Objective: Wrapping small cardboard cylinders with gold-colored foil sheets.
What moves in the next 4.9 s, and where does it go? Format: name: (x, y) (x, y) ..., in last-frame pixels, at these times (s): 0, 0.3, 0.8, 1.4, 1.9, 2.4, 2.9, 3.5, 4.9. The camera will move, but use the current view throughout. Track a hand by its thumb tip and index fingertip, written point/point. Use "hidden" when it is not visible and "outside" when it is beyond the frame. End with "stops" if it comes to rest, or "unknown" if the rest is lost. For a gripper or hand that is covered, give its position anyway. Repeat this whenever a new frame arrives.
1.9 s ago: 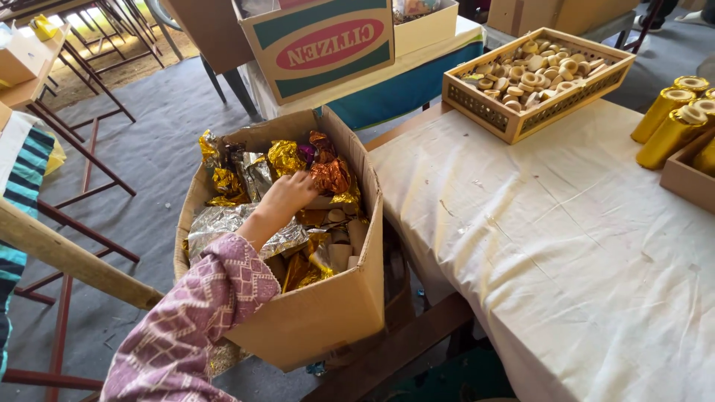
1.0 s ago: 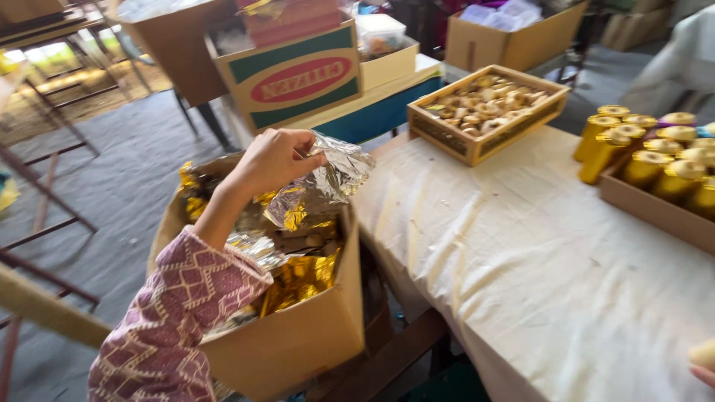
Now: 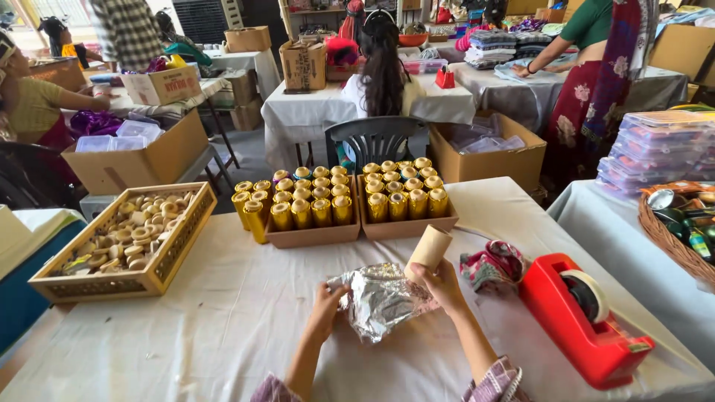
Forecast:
gold and silver foil sheet: (380, 298) (373, 300) (395, 291) (399, 295) (399, 288) (394, 279) (397, 276) (396, 275) (396, 284)
small cardboard cylinder: (428, 254) (406, 271) (408, 269) (405, 285) (404, 288) (396, 293) stops
left hand: (346, 283)/(341, 279) (352, 293)/(320, 268) (395, 329)/(383, 302) (379, 321)/(370, 306) (388, 337)/(387, 329) (385, 319)/(384, 317) (387, 317)/(387, 312) (386, 310)/(385, 306) (388, 314)/(385, 284)
right hand: (413, 266)/(415, 263) (399, 287)/(402, 278) (404, 284)/(407, 271) (403, 301)/(407, 276) (402, 306)/(407, 279) (393, 311)/(393, 281) (395, 319)/(397, 311) (396, 310)/(400, 302) (394, 308)/(398, 301)

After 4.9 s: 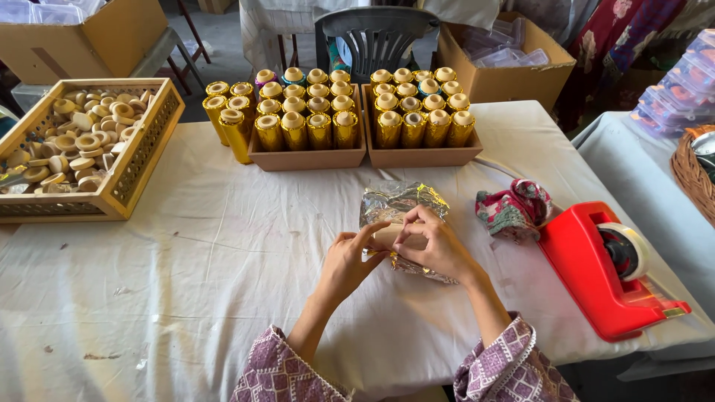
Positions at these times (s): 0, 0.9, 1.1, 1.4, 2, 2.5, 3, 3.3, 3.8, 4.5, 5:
left hand: (388, 256)/(387, 223) (390, 257)/(388, 236) (397, 264)/(391, 240) (380, 240)/(379, 228) (377, 237)/(377, 227) (372, 235)/(373, 225) (373, 235)/(370, 221) (363, 231)/(361, 227) (279, 215)/(278, 199) (369, 265)/(366, 240) (372, 268)/(368, 241)
right hand: (396, 250)/(400, 242) (411, 237)/(416, 232) (411, 235)/(415, 231) (448, 230)/(455, 226) (510, 277)/(529, 264) (475, 233)/(481, 229) (389, 230)/(385, 220) (386, 234)/(379, 226) (391, 254)/(393, 216) (400, 265)/(394, 227) (410, 236)/(419, 201)

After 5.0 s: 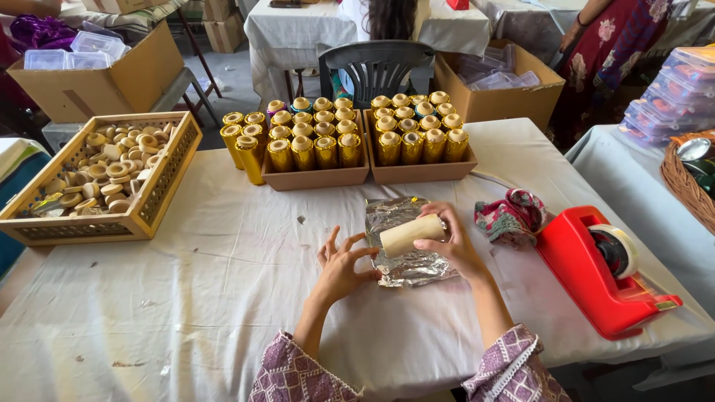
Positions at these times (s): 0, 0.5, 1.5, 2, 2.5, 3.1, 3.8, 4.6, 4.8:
gold and silver foil sheet: (409, 242) (413, 240) (416, 239) (419, 236) stops
small cardboard cylinder: (412, 236) (409, 258) stops
left hand: (381, 279)/(377, 253) (378, 277)/(377, 253) (400, 293)/(397, 249) (393, 281)/(395, 251) stops
right hand: (416, 244)/(424, 212) (414, 272)/(405, 246) (411, 273)/(404, 250) (411, 281)/(403, 247) (423, 303)/(402, 232) (426, 289)/(398, 241) (421, 281)/(398, 241) (425, 278)/(400, 241) (420, 274)/(403, 248)

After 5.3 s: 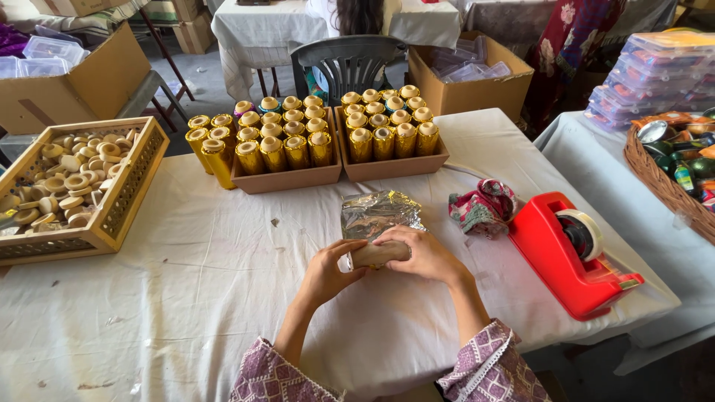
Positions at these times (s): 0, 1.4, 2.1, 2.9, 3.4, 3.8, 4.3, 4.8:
gold and silver foil sheet: (382, 226) (382, 235) (382, 237) (389, 248) (390, 251) (392, 249) (396, 249) (386, 248)
left hand: (367, 272)/(365, 240) (367, 271)/(363, 251) (365, 267)/(362, 251) (365, 266)/(363, 257) (373, 269)/(367, 253) (377, 282)/(374, 254) stops
right hand: (389, 266)/(375, 242) (381, 265)/(380, 248) (392, 273)/(378, 245) (390, 258)/(382, 254) (389, 252)/(381, 253) (390, 249)/(385, 251) (418, 255)/(410, 226) (388, 241)/(398, 242)

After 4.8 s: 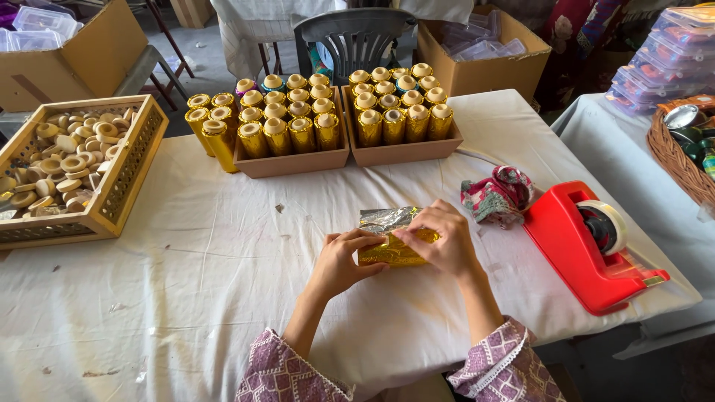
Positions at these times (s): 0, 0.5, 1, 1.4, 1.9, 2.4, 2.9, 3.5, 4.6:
left hand: (385, 267)/(382, 239) (382, 271)/(379, 237) (384, 275)/(371, 218) (361, 226)/(350, 208) (367, 233)/(350, 205) (368, 232)/(362, 223) (369, 231)/(367, 229) (376, 244)/(374, 225) (372, 244)/(374, 232)
right hand: (398, 231)/(409, 232) (391, 259)/(387, 241) (393, 267)/(385, 238) (392, 270)/(383, 239) (393, 269)/(384, 240) (391, 266)/(379, 236) (390, 268)/(379, 234) (387, 257)/(385, 201) (389, 251)/(386, 236)

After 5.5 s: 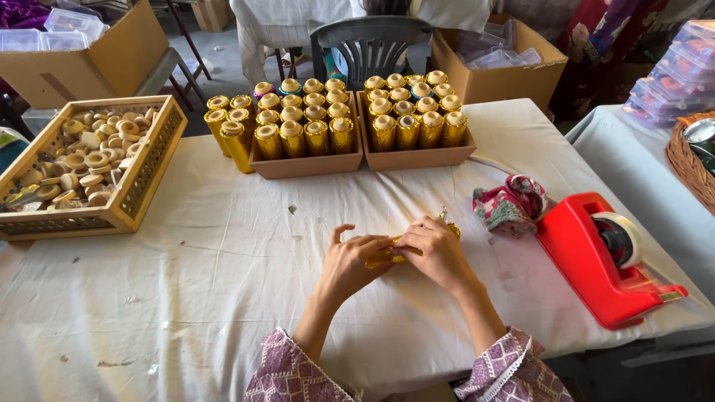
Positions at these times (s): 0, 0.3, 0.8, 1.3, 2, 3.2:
right hand: (398, 250)/(399, 244) (414, 240)/(408, 232) (438, 216)/(443, 193) (434, 215)/(435, 198) (448, 213)/(445, 201) (397, 258)/(384, 230)

